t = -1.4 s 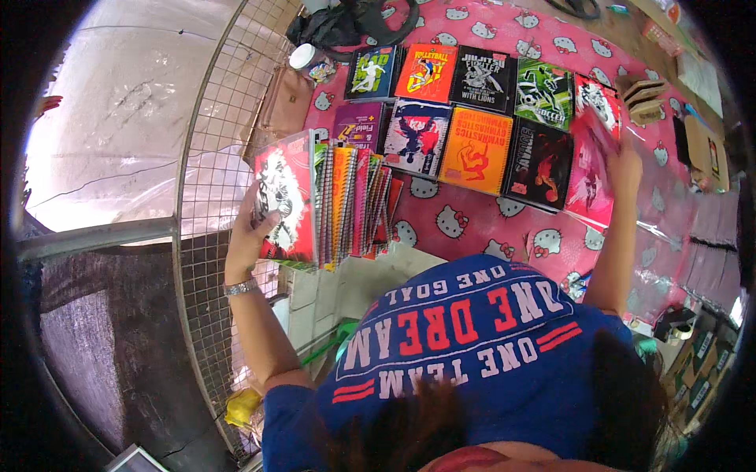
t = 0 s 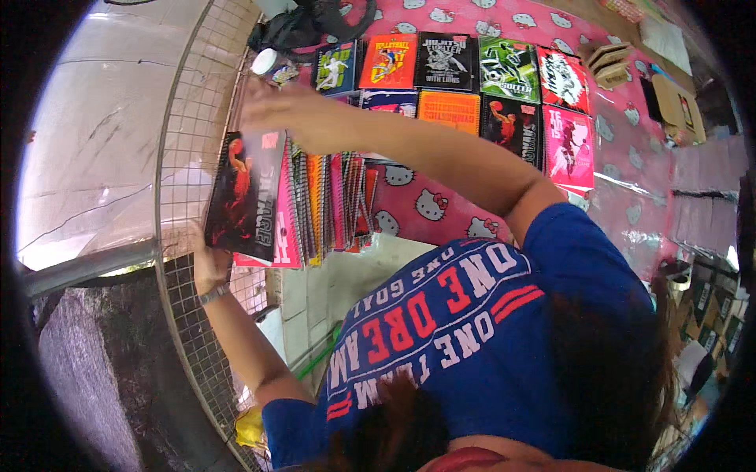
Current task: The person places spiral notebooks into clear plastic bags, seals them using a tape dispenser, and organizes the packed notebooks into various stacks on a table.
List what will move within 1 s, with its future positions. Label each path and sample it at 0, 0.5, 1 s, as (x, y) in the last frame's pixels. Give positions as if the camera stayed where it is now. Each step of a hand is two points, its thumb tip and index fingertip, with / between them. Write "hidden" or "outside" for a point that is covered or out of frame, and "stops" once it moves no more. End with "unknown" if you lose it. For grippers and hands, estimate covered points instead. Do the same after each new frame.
black Savage basketball notebook: (247, 195) (263, 208) (281, 166)
orange gymnastics notebook: (449, 116) (419, 114) (253, 221)
left hand: (203, 225)/(219, 201) (231, 232)/(221, 204) (240, 224)/(220, 190)
right hand: (292, 128)/(251, 128) (443, 118)/(436, 97) (320, 117)/(322, 92)

